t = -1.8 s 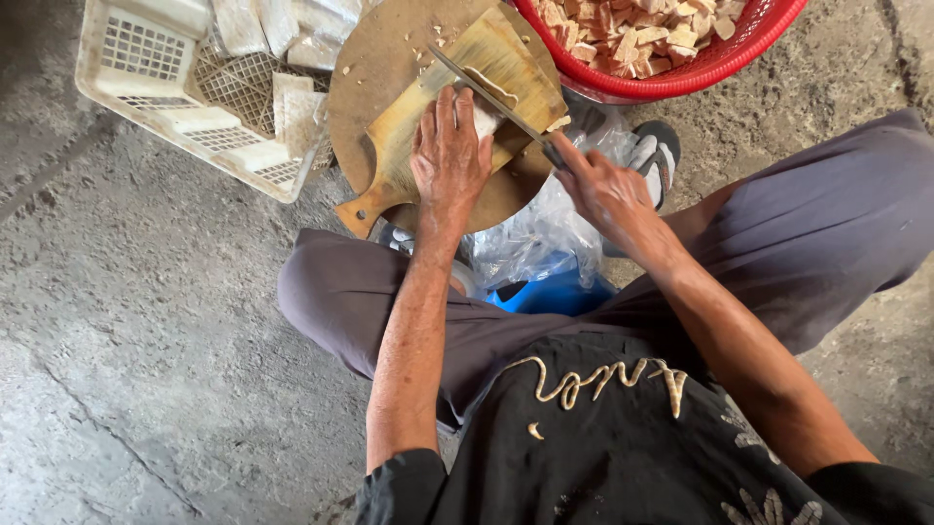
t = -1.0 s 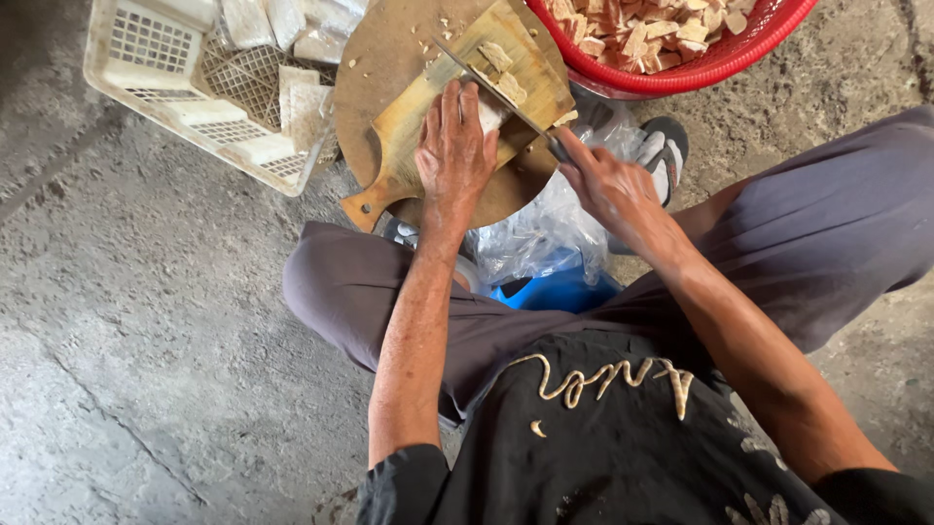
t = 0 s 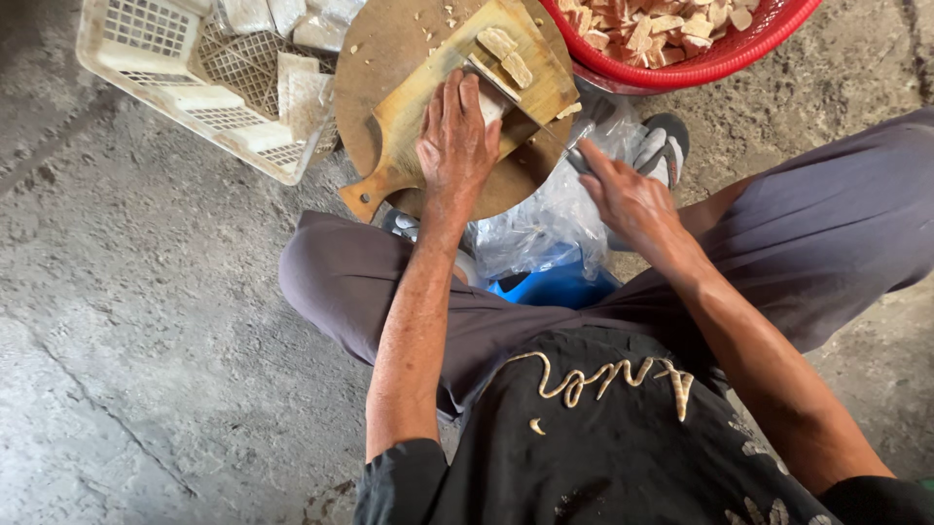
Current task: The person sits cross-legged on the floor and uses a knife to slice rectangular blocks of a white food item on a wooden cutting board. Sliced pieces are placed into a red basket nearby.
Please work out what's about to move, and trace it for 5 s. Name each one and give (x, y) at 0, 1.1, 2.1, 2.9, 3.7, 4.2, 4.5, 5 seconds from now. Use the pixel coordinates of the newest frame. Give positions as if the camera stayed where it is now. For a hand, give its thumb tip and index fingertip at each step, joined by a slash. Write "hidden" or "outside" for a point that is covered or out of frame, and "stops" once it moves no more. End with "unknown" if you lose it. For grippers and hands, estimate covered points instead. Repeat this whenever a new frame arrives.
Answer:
kitchen knife with dark handle: (531, 120) (541, 106) (550, 109) (547, 131) (541, 127) (565, 123) (550, 133) (596, 65)
right hand: (583, 178)/(582, 140) (594, 174)/(596, 132) (598, 181)/(598, 139) (599, 192)/(599, 152) (604, 191)/(605, 157) (629, 191)/(626, 163) (611, 195)/(610, 161) (644, 150)/(641, 123)

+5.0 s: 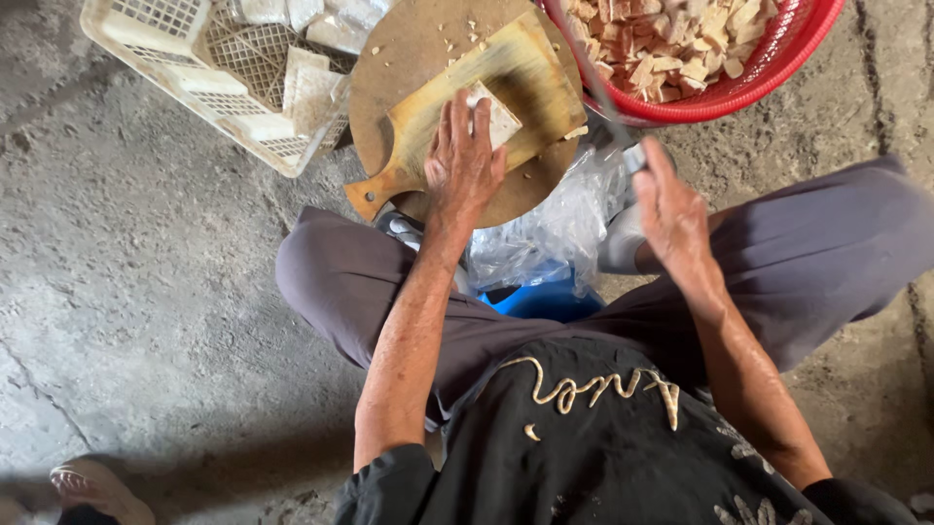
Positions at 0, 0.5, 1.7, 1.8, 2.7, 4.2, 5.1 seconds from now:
kitchen knife with dark handle: (598, 92) (545, 157) (540, 142) (556, 139) (544, 154) (589, 118) (543, 138)
right hand: (637, 176)/(635, 151) (595, 227)/(597, 183) (589, 204)/(593, 163) (600, 207)/(604, 167) (596, 216)/(594, 179) (624, 175)/(625, 140) (598, 198)/(596, 167)

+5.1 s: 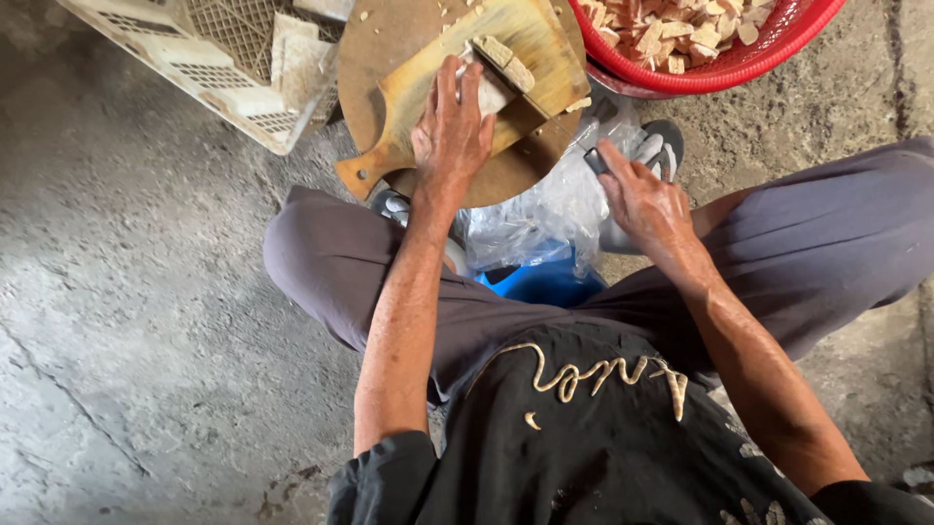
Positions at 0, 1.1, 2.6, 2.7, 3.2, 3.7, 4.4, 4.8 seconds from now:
kitchen knife with dark handle: (544, 114) (540, 126) (542, 126) (537, 130) (532, 112) (547, 98) (546, 111) (526, 92)
right hand: (601, 177)/(599, 145) (603, 196)/(602, 158) (608, 189)/(609, 153) (604, 202)/(602, 165) (590, 171)/(586, 141) (594, 175)/(603, 134) (599, 188)/(604, 142) (576, 165)/(581, 119)

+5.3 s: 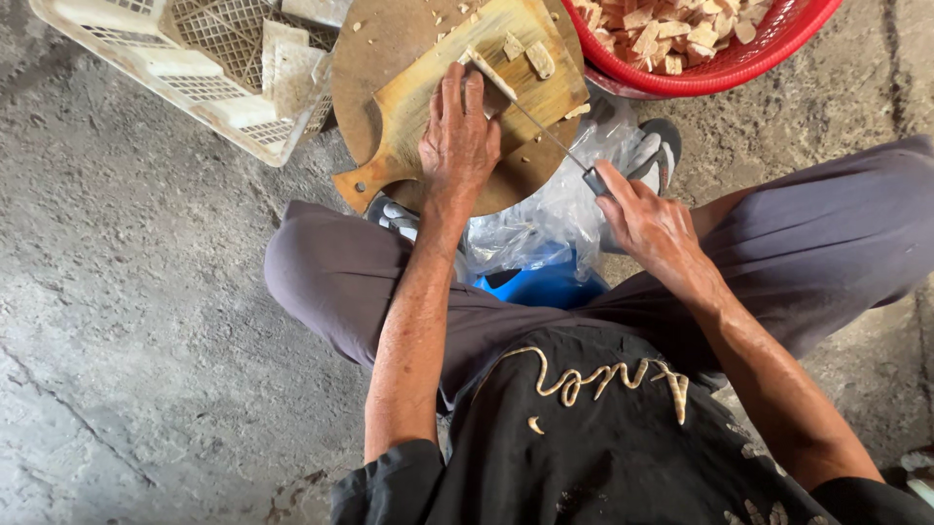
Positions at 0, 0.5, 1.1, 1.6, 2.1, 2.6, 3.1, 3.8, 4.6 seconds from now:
kitchen knife with dark handle: (543, 128) (546, 116) (511, 98) (543, 131) (509, 102) (573, 85) (541, 99) (539, 124) (544, 125)
left hand: (491, 121)/(474, 75) (495, 116)/(475, 71) (496, 113)/(473, 71) (497, 113)/(469, 70) (497, 112)/(467, 72) (500, 112)/(476, 79) (490, 111)/(477, 83) (486, 109)/(478, 77) (489, 99)/(477, 75)
right hand: (600, 201)/(602, 159) (602, 180)/(601, 143) (565, 164)/(567, 121) (603, 198)/(605, 157) (563, 165)/(564, 124) (598, 164)/(610, 124) (589, 174)/(596, 137) (597, 192)/(600, 151) (606, 187)/(606, 150)

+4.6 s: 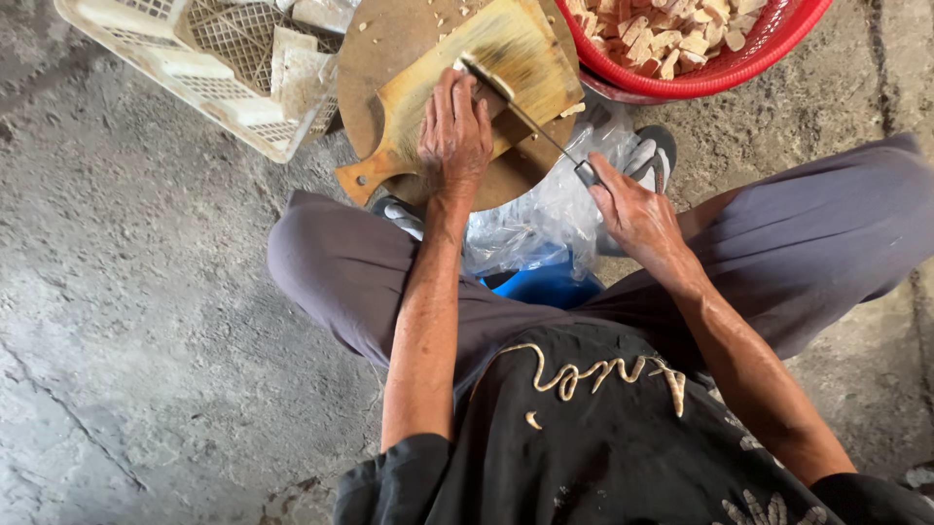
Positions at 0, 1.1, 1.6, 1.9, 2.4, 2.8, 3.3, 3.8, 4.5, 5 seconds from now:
kitchen knife with dark handle: (531, 125) (549, 119) (531, 122) (532, 124) (537, 137) (543, 128) (514, 114) (549, 124) (529, 121) (536, 136)
right hand: (591, 187)/(591, 151) (606, 188)/(607, 154) (589, 188)/(588, 156) (593, 190)/(591, 157) (595, 207)/(596, 170) (601, 194)/(603, 158) (572, 178)/(570, 140) (604, 194)/(604, 158) (584, 180)/(583, 144) (596, 200)/(594, 164)

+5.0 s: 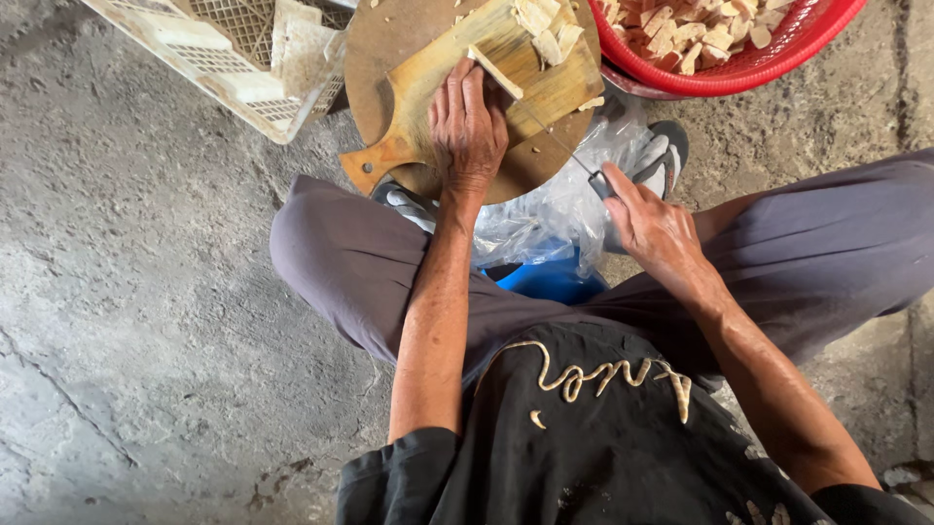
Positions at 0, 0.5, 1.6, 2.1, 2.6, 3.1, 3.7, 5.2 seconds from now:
kitchen knife with dark handle: (549, 133) (559, 130) (566, 126) (523, 111) (565, 141) (543, 133) (555, 143) (580, 81)
white rectangular food block: (492, 74) (485, 74) (480, 74) (483, 81) (482, 79) (480, 83) (478, 88) hidden
left hand: (485, 96)/(478, 65) (494, 90)/(482, 69) (491, 88)/(481, 68) (487, 101)/(474, 71) (490, 88)/(477, 69) (486, 100)/(477, 72) (485, 97)/(481, 82) (485, 96)/(480, 96)
right hand: (607, 201)/(607, 164) (620, 190)/(616, 158) (619, 204)/(624, 169) (586, 174)/(584, 141) (623, 207)/(624, 175) (612, 199)/(611, 166) (619, 202)/(618, 170) (618, 171)/(626, 138)

